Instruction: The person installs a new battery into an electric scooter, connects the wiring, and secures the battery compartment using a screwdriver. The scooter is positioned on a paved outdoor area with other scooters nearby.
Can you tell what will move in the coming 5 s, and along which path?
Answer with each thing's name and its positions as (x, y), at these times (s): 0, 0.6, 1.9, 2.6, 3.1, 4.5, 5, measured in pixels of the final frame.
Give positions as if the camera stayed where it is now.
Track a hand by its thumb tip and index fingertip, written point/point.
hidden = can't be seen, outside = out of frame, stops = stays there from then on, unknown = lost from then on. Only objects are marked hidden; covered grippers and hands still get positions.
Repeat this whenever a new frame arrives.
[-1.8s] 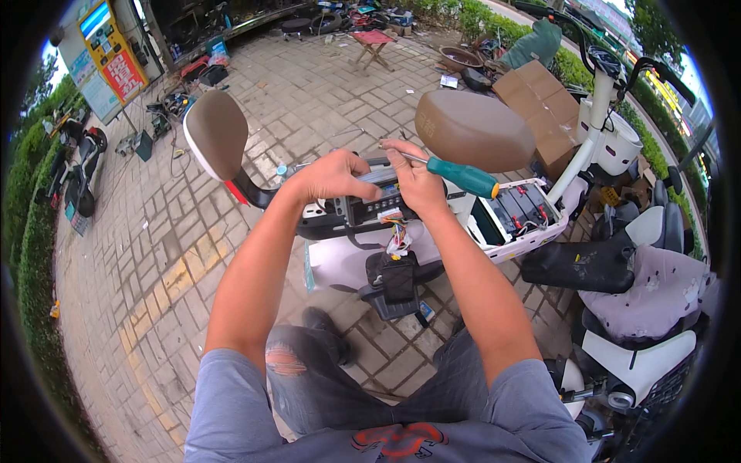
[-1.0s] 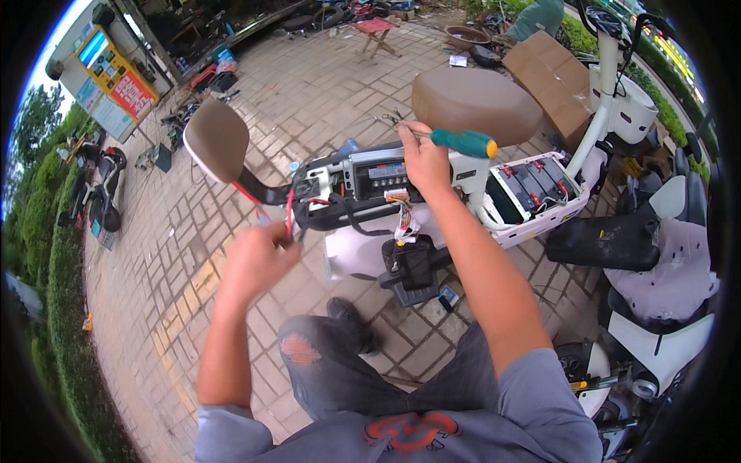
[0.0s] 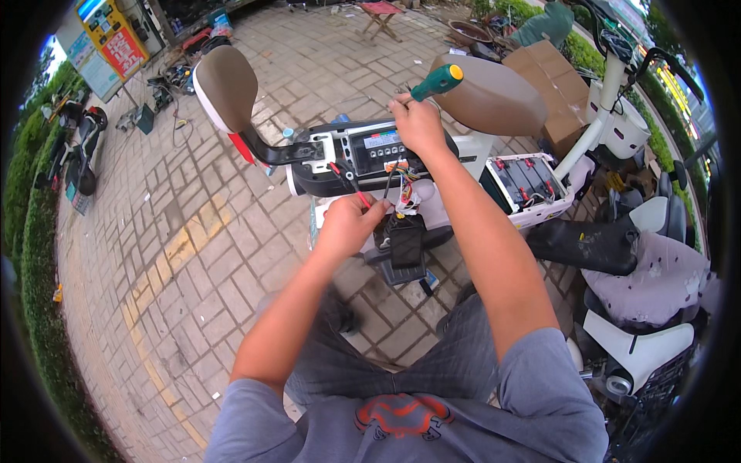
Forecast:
green-handled screwdriver: (428, 87) (429, 81) (450, 151) (447, 169) (444, 177) (417, 161) (464, 140)
red and black power cable: (358, 192) (363, 192) (371, 184) (375, 184) (384, 185) (390, 197) (390, 197)
left hand: (387, 207)/(379, 214) (393, 190)/(394, 201) (386, 176)/(399, 188) (393, 174)/(403, 184) (395, 173)/(407, 187) (347, 126)/(337, 144) (384, 139)/(361, 160)
right hand: (390, 103)/(395, 103) (391, 105)/(394, 107) (385, 152)/(383, 148) (393, 166)/(386, 156) (391, 164)/(387, 152) (378, 162)/(382, 152) (395, 156)/(399, 148)

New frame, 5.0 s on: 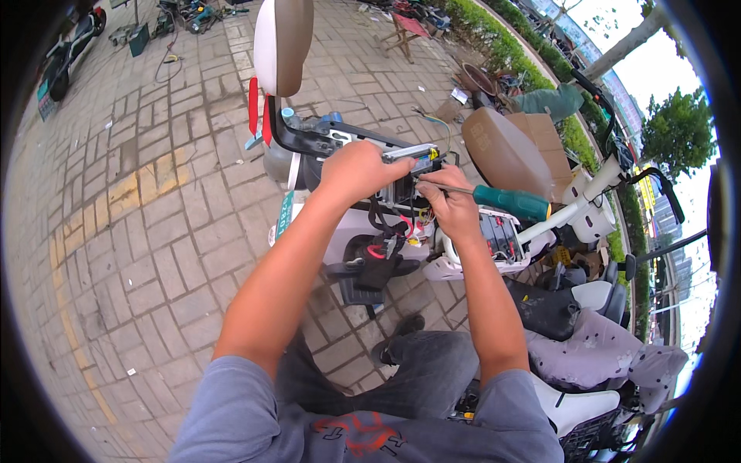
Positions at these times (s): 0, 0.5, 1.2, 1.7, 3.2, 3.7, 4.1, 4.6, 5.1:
green-handled screwdriver: (489, 197) (480, 161) (481, 171) (480, 187) (474, 201) (476, 207) (471, 197) (476, 211) (473, 219)
black controller box with warning label: (405, 168) (399, 166) (413, 161) (418, 170) (424, 168) (418, 168) stops
left hand: (413, 166)/(374, 174) (394, 162)/(388, 150) (395, 179)/(401, 171) (399, 190)/(399, 177) (398, 200)/(399, 177) stops
right hand: (417, 187)/(423, 180) (410, 181)/(412, 174) (411, 173)/(414, 171) (441, 183)/(434, 176) (421, 194)/(423, 186) (424, 193)/(426, 181) (413, 188)/(419, 188) (416, 194)/(419, 188) (415, 194)/(418, 185)

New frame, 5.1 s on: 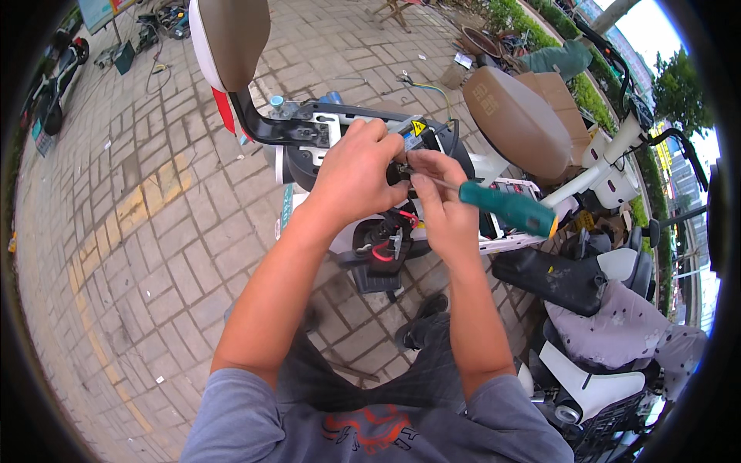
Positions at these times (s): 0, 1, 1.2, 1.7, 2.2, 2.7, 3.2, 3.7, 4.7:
green-handled screwdriver: (484, 198) (483, 185) (471, 195) (476, 189) (488, 190) (516, 159) (509, 124) (503, 96) (451, 287)
black controller box with warning label: (409, 145) (411, 144) (414, 146) (423, 160) stops
left hand: (401, 183)/(392, 163) (402, 181)/(393, 161) (395, 175)/(391, 159) (374, 91)/(385, 86) (376, 89)/(395, 95) (387, 99)/(401, 103) (394, 107)/(411, 111) (396, 112)/(408, 117) (404, 118)/(410, 111)
right hand: (413, 175)/(418, 164) (421, 167)/(420, 157) (415, 167)/(417, 153) (415, 173)/(414, 165) (424, 172)/(424, 160) (453, 125)/(454, 114) (446, 105)/(437, 98) (433, 98)/(429, 105) (389, 231)/(396, 222)

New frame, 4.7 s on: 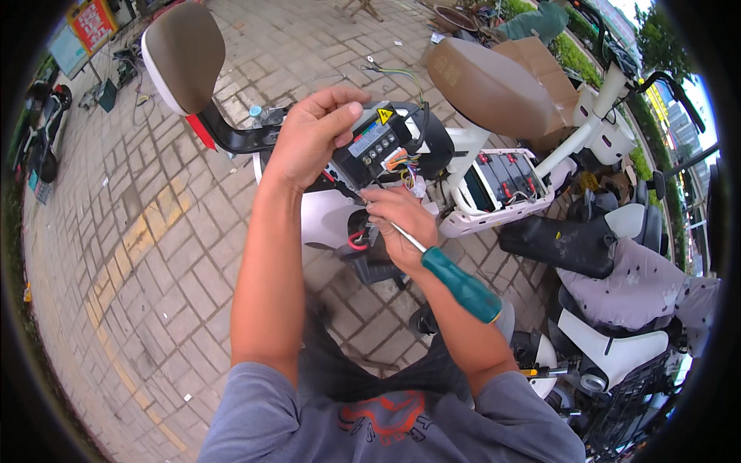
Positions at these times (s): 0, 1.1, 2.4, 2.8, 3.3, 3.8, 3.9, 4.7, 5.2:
green-handled screwdriver: (440, 265) (488, 240) (481, 196) (480, 164) (469, 167) (471, 178) (455, 195) (463, 168) (462, 169)
red and black power cable: (366, 214) (403, 199) (402, 196) (401, 191) (394, 197) (393, 197) (392, 199) (394, 208) (397, 200)
left hand: (361, 104)/(369, 96) (400, 148)/(379, 151) (397, 131)/(385, 143) (347, 96)/(342, 105) (373, 136)/(352, 121) (373, 141)/(361, 119) (372, 142)/(363, 119) (380, 169)/(380, 149) (386, 169)/(386, 155)
right hand: (370, 218)/(374, 208) (420, 174)/(423, 162) (401, 156)/(403, 145) (396, 152)/(393, 145) (388, 160)/(390, 153) (384, 171)/(388, 159) (380, 171)/(387, 159) (372, 149)/(397, 166) (473, 211)/(521, 138)

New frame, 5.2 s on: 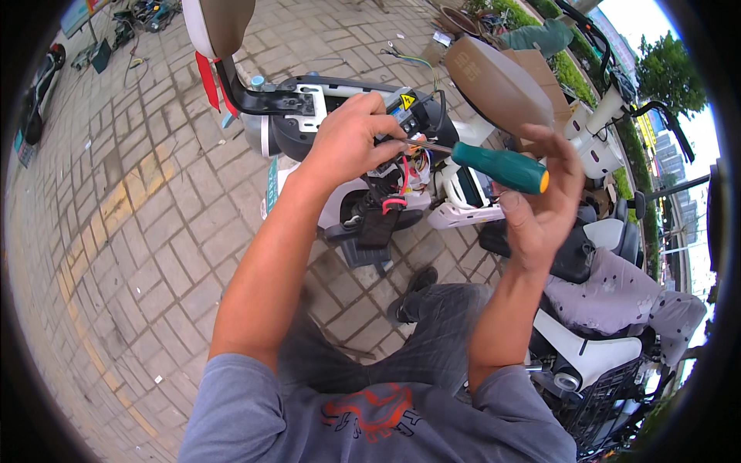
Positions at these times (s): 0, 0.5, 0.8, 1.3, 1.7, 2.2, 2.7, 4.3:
green-handled screwdriver: (472, 157) (480, 158) (475, 160) (482, 165) (468, 164) (470, 161) (466, 158) (471, 180)
right hand: (496, 191)/(542, 133) (500, 183)/(508, 149) (498, 181)/(507, 147) (494, 186)/(493, 152) (490, 184)/(495, 151) (491, 195)/(492, 156) (501, 190)/(491, 162) (485, 200)/(481, 172)

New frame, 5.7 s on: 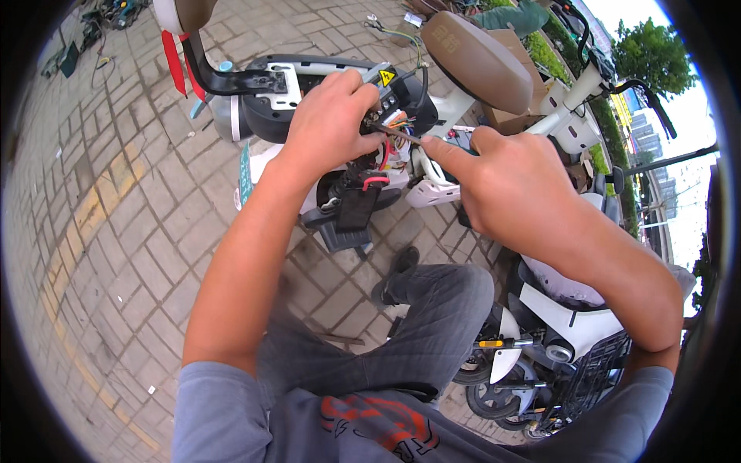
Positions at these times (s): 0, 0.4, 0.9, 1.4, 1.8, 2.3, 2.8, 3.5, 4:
green-handled screwdriver: (440, 145) (475, 110) (406, 23) (469, 78) (440, 114) (448, 105) (446, 106) (445, 109) (427, 126)
black controller box with warning label: (379, 100) (367, 94) (367, 105) (373, 110) (347, 100) (377, 99) stops
black cable with yellow, green and blue leads: (423, 66) (423, 66) (426, 79) (449, 100) (437, 94) (441, 93) (444, 94) (445, 97) (432, 109)
left hand: (376, 135)/(369, 110) (370, 133)/(363, 102) (350, 64)/(340, 76) (382, 89)/(360, 78) (347, 79)/(332, 75) (403, 111)/(396, 88) (402, 107)/(393, 100) (406, 114)/(396, 100) (392, 106)/(381, 117)
right hand: (470, 184)/(447, 148) (496, 148)/(501, 115) (400, 40)/(409, 37) (439, 80)/(438, 83) (418, 120)/(417, 122) (419, 113)/(415, 111) (420, 113)/(417, 115) (417, 115)/(413, 121) (407, 132)/(402, 135)

